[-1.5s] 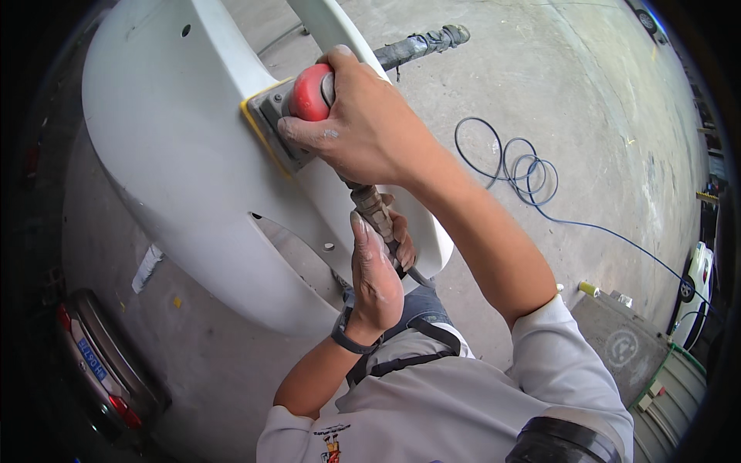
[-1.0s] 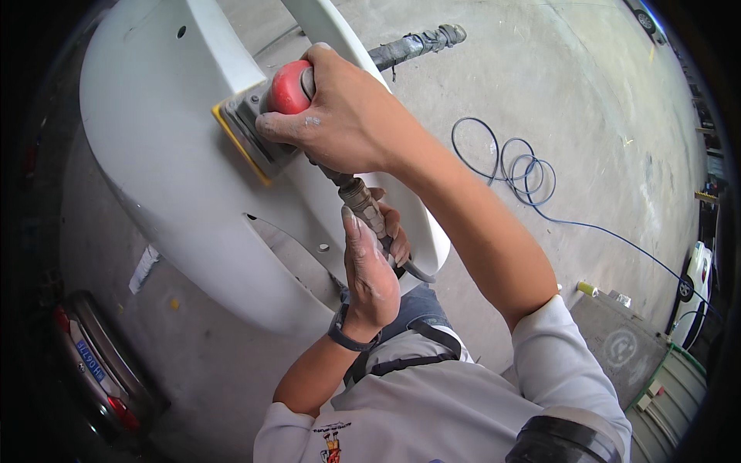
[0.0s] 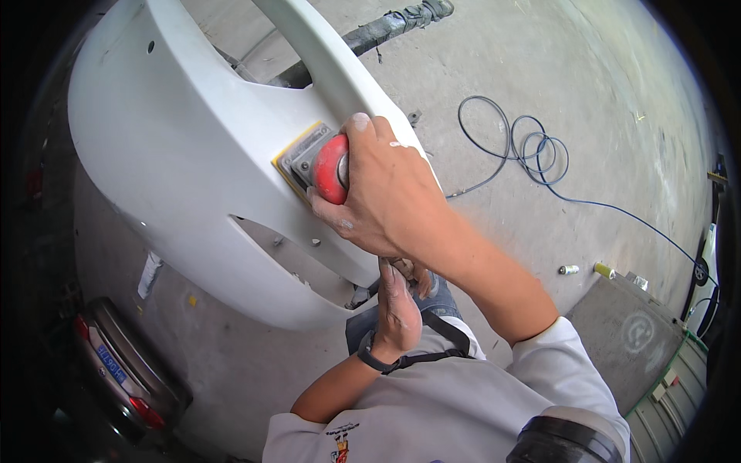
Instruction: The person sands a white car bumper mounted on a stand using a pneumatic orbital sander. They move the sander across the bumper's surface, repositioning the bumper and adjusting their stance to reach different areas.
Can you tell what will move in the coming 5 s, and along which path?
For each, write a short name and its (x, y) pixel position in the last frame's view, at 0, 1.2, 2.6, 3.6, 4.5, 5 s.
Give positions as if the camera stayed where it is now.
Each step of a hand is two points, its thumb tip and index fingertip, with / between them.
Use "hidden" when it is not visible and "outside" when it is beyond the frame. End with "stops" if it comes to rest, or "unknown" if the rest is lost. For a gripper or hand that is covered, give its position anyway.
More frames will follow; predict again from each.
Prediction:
red and grey pneumatic sander: (321, 166) (298, 141) (381, 207) (318, 125) (391, 237) (332, 189)
blue air hose: (523, 154) (515, 155) (496, 176) (500, 190) (507, 180) (511, 181)
left hand: (376, 256)/(413, 248) (356, 244)/(402, 230) (403, 287)/(420, 294) (357, 220)/(408, 216) (409, 302)/(428, 301) (384, 280)/(418, 278)
right hand: (318, 190)/(355, 137) (303, 168)/(345, 129) (365, 228)/(406, 195) (308, 141)/(364, 105) (377, 257)/(415, 228) (333, 216)/(370, 183)

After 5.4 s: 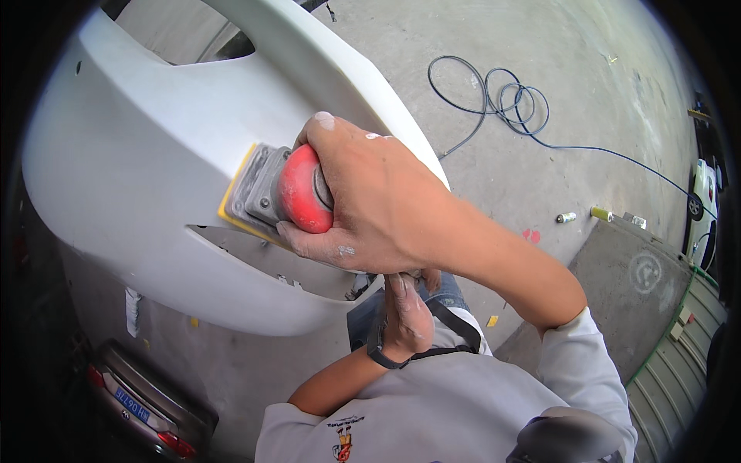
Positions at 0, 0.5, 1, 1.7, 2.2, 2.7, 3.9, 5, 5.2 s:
red and grey pneumatic sander: (284, 191) (272, 182) (319, 197) (300, 151) (245, 97) (179, 100) (171, 145) (301, 193) (327, 223)
blue air hose: (500, 108) (495, 98) (490, 95) (491, 100) (499, 93) (514, 104) (511, 180) (358, 345) (350, 359)
left hand: (386, 272)/(421, 257) (369, 266)/(410, 247) (402, 283)/(435, 267) (389, 255)/(425, 246) (336, 201)/(400, 190) (303, 198)/(364, 161) (368, 218)/(388, 215) (294, 312)/(315, 318) (296, 320)/(305, 341)
right hand: (298, 219)/(329, 155) (284, 206)/(314, 138) (323, 228)/(353, 164) (309, 188)/(333, 122) (247, 122)/(285, 57) (181, 108)/(222, 49) (213, 160)/(202, 103) (304, 237)/(340, 183) (329, 254)/(350, 210)

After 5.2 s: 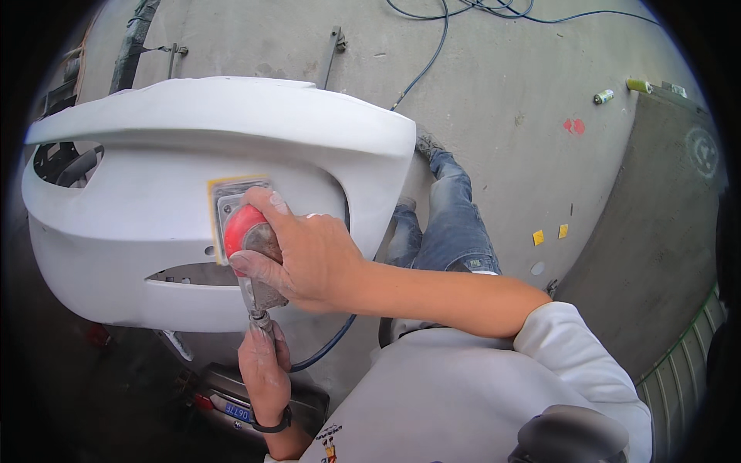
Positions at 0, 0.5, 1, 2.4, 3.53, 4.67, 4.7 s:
red and grey pneumatic sander: (243, 226) (308, 218) (166, 223) (163, 224) (312, 247) (267, 243) (263, 245)
blue air hose: (329, 345) (334, 330) (293, 361) (278, 359) (333, 343) (333, 353) (333, 355)
left hand: (252, 324)/(283, 335) (286, 306)/(300, 331) (169, 329)/(205, 328) (156, 326)/(185, 320) (289, 322)/(293, 310) (260, 323)/(281, 323) (256, 326)/(278, 329)
right hand: (238, 261)/(254, 205) (303, 236)/(323, 194) (158, 239)/(172, 195) (148, 241)/(161, 193) (328, 260)/(326, 218) (289, 246)/(277, 198) (284, 251)/(271, 204)

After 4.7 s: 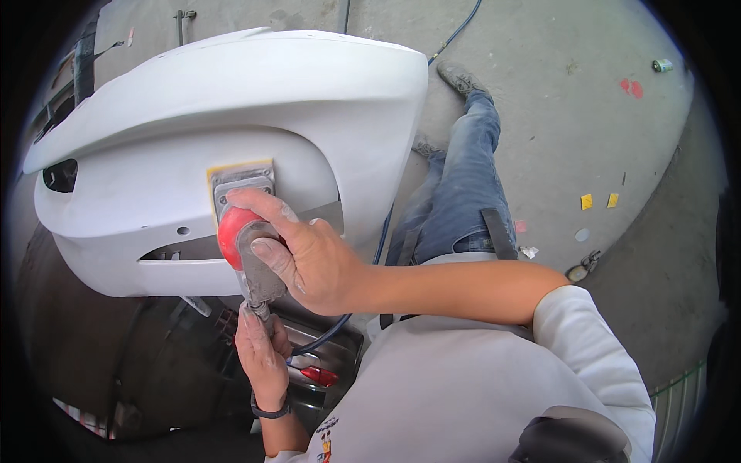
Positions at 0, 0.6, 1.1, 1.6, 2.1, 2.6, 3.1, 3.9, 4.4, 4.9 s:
red and grey pneumatic sander: (244, 226) (291, 229) (299, 231) (307, 229) (203, 253) (200, 206) (325, 197) (240, 205) (119, 215) (126, 202)
blue air hose: (326, 335) (383, 232) (381, 229) (382, 227) (378, 236) (399, 358) (346, 99) (371, 244) (165, 220) (397, 68)
left hand: (247, 306)/(273, 304) (267, 311)/(276, 296) (254, 307)/(259, 291) (254, 302)/(254, 289) (193, 335)/(207, 323) (463, 316)/(415, 210) (350, 221)/(362, 154) (246, 201)/(239, 148) (150, 219)/(151, 155) (498, 173)/(457, 70)
right hand: (255, 239)/(240, 186) (308, 255)/(309, 209) (320, 256)/(324, 212) (334, 248)/(333, 210) (204, 283)/(205, 211) (256, 247)/(150, 160) (352, 211)/(320, 227) (249, 209)/(202, 224) (136, 223)/(96, 239) (147, 209)/(95, 193)

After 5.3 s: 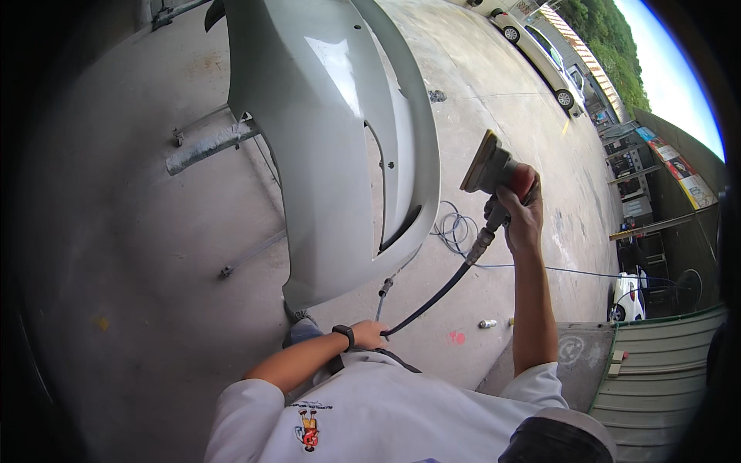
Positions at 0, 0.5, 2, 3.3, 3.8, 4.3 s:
red and grey pneumatic sander: (500, 174) (534, 284) (378, 33) (382, 43) (408, 148) (374, 29)
blue air hose: (426, 306) (338, 370) (165, 90) (221, 51) (227, 117) (234, 44)
left hand: (388, 348)/(385, 339) (213, 362)/(205, 373) (143, 79)/(165, 70) (193, 47)/(211, 50) (191, 76)/(205, 93) (194, 45)/(211, 54)
right hand: (499, 190)/(511, 170) (540, 296)/(534, 275) (366, 33)/(398, 30) (370, 48)/(404, 40) (395, 147)/(433, 149) (363, 36)/(391, 26)

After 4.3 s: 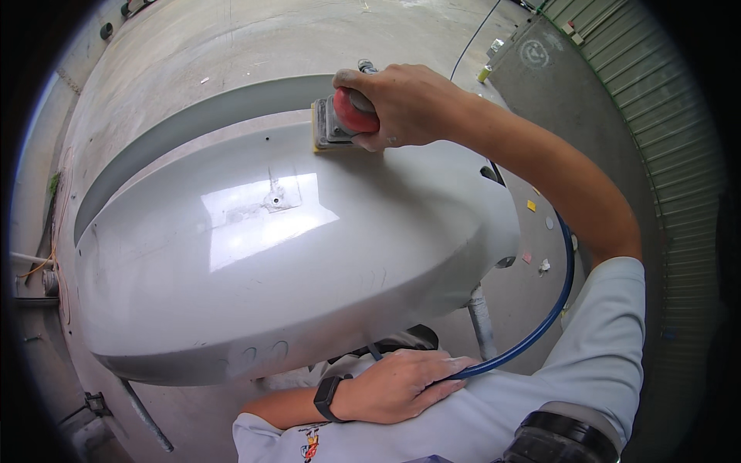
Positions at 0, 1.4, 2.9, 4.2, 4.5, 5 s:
red and grey pneumatic sander: (345, 116) (389, 113) (97, 213) (213, 134) (150, 162) (92, 212)
blue air hose: (549, 318) (551, 308) (206, 398) (371, 430) (341, 421) (252, 404)
left hand: (456, 390)/(478, 357) (463, 383)/(481, 354) (219, 439)/(229, 415) (284, 444)/(308, 425) (282, 442)/(300, 421) (242, 438)/(254, 417)
right hand: (364, 139)/(344, 89) (399, 136)/(393, 83) (103, 220)/(88, 194) (222, 153)/(201, 102) (161, 174)/(139, 137) (98, 221)/(85, 195)

